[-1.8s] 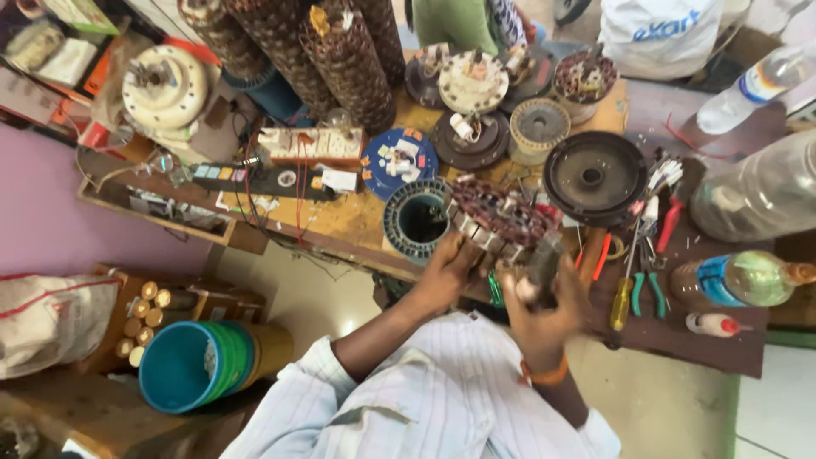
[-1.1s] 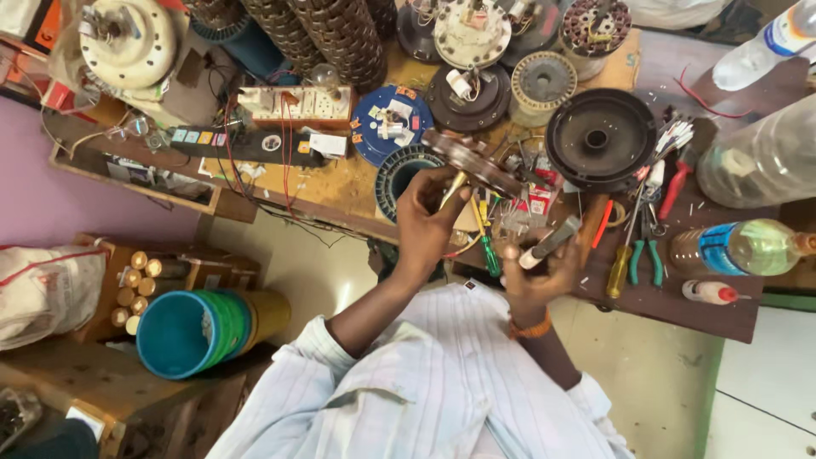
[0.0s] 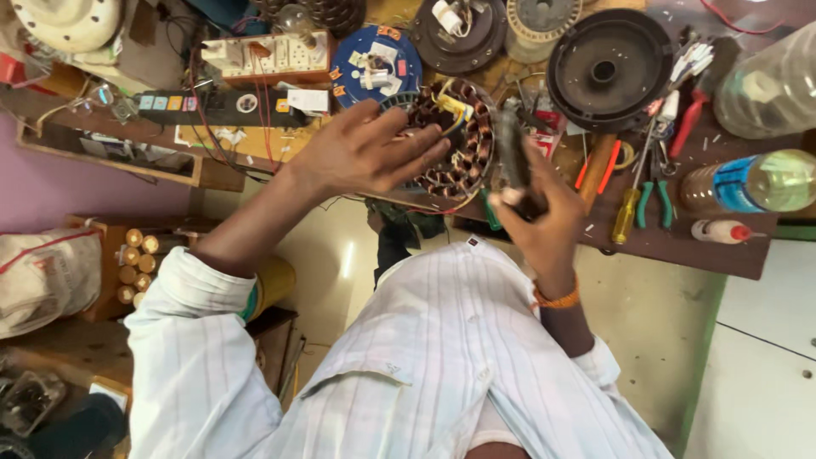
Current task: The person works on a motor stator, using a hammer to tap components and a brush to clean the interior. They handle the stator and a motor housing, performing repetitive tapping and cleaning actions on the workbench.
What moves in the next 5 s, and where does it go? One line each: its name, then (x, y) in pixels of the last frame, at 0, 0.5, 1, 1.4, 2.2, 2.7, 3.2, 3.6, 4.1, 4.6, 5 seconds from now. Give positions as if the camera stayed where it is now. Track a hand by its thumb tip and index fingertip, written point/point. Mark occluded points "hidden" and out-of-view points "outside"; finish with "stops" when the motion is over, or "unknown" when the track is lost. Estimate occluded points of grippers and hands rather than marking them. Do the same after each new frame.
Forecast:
copper-wound stator with shaft: (449, 140) (445, 202) (440, 216) (447, 126) (469, 113) (468, 135) (473, 149) (471, 145) (463, 147) (453, 135) (456, 126)
pink-handled pliers: (515, 172) (537, 198) (546, 225) (615, 226) (538, 164) (550, 180) (550, 184) (541, 201) (543, 199) (528, 186) (537, 186)
left hand: (420, 167)/(445, 142) (417, 201)/(438, 189) (402, 200)/(424, 193) (408, 153)/(406, 130) (435, 149)/(478, 160) (446, 166)/(470, 181) (448, 179)/(459, 208) (443, 175)/(482, 205) (454, 173)/(453, 173) (426, 170)/(421, 145) (431, 136)/(441, 126)
right hand: (494, 201)/(534, 141) (514, 219)/(520, 159) (539, 263)/(532, 192) (572, 253)/(634, 204) (525, 194)/(591, 160) (510, 201)/(547, 153) (520, 207)/(528, 165) (506, 218)/(575, 169) (497, 209)/(555, 157) (494, 201)/(538, 151) (524, 185)/(551, 160)

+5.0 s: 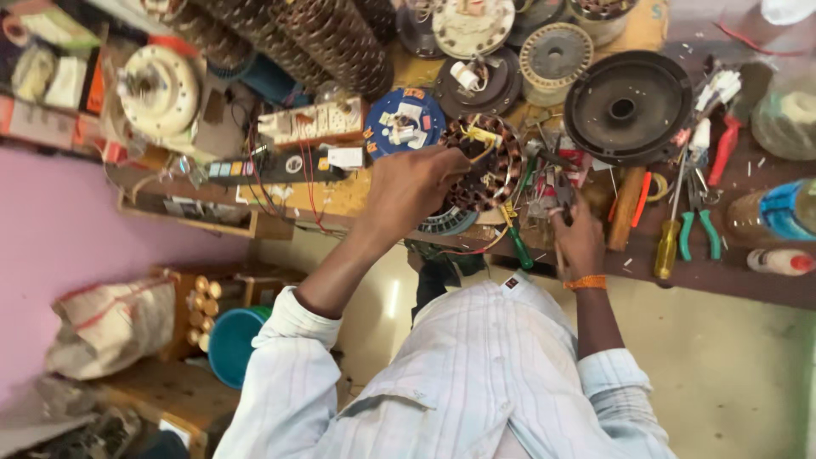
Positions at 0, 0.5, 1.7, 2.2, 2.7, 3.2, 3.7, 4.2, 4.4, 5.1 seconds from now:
copper-wound stator with shaft: (479, 162) (520, 77) (567, 35) (568, 38) (564, 31) (544, 41) stops
large black round motor housing: (625, 107) (625, 107) (625, 107) (625, 107) (625, 107) (625, 107) (619, 126) (424, 162) (389, 183) (354, 193)
red-handled paintbrush: (733, 124) (733, 124) (733, 124) (733, 124) (733, 124) (733, 124) (733, 124) (733, 124) (733, 124) (735, 157)
left hand: (456, 174)/(465, 164) (499, 70)/(490, 57) outside (544, 23)/(551, 1) (556, 11)/outside (482, 63)/(500, 33) (400, 183)/(404, 171) (374, 222)/(404, 174) (345, 241)/(368, 195) (297, 232)/(315, 195)
right hand: (552, 210)/(577, 184) (642, 269)/(653, 242) (610, 302)/(618, 280) (625, 299)/(630, 281) (624, 313)/(630, 297) (675, 199)/(679, 191) (664, 146)/(680, 140) (571, 188)/(562, 177) (726, 136)/(729, 130) (765, 155)/(778, 153)

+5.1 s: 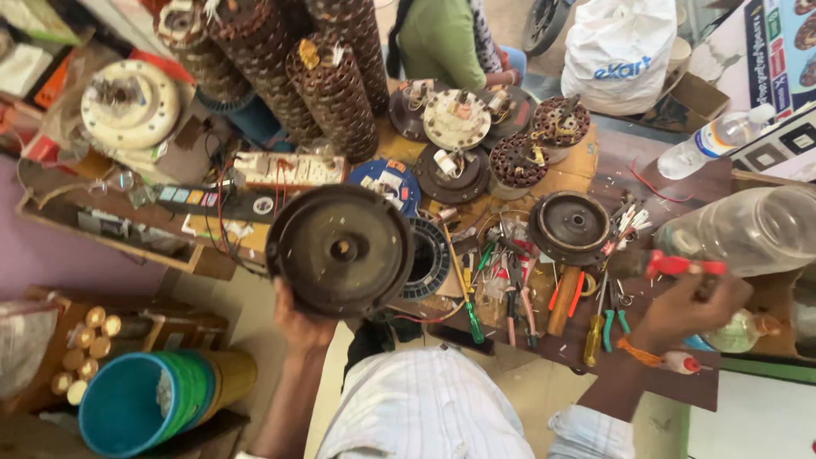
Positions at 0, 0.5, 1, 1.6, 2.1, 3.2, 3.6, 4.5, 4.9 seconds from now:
large black round motor housing: (340, 250) (377, 240) (523, 233) (647, 315) (625, 356) (583, 344) (543, 267) (519, 274) (483, 249)
red-handled paintbrush: (663, 264) (665, 287) (640, 294) (626, 406) (597, 444) (636, 448) (542, 407) (587, 367) (522, 327)
left hand: (279, 281)/(302, 247) (314, 273)/(348, 236) (468, 268)/(484, 199) (573, 314)/(633, 261) (563, 339)/(634, 297) (500, 336)/(588, 286) (489, 286)/(540, 208) (474, 298)/(515, 247) (445, 265)/(479, 216)
right hand: (685, 266)/(694, 265) (653, 268)/(668, 266) (635, 275)/(630, 260) (602, 392)/(613, 381) (611, 403)/(629, 395) (638, 422)/(665, 413) (564, 380)/(578, 371) (577, 349)/(612, 340) (518, 305)/(541, 303)

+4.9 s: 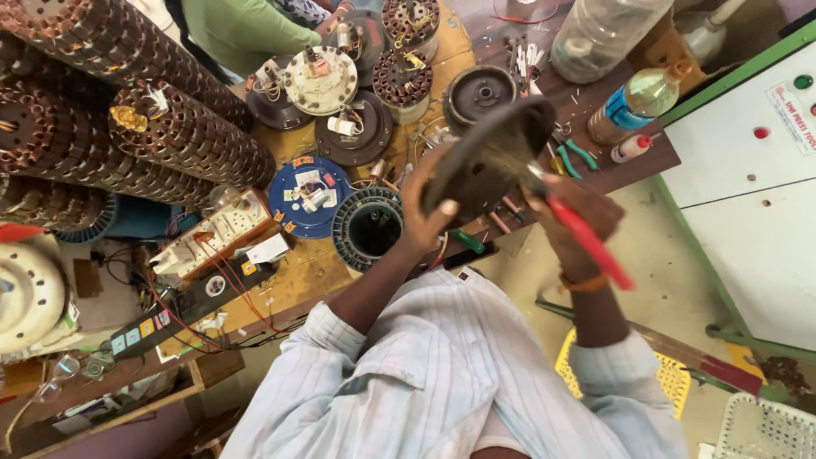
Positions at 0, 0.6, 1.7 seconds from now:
large black round motor housing: (487, 163) (425, 164) (378, 257)
red-handled paintbrush: (558, 207) (597, 158) (614, 145)
left hand: (459, 205)/(453, 143) (379, 214)/(372, 173) (332, 303)/(324, 268)
right hand: (535, 195)/(555, 178) (605, 161)/(592, 160) (529, 183)/(505, 194)

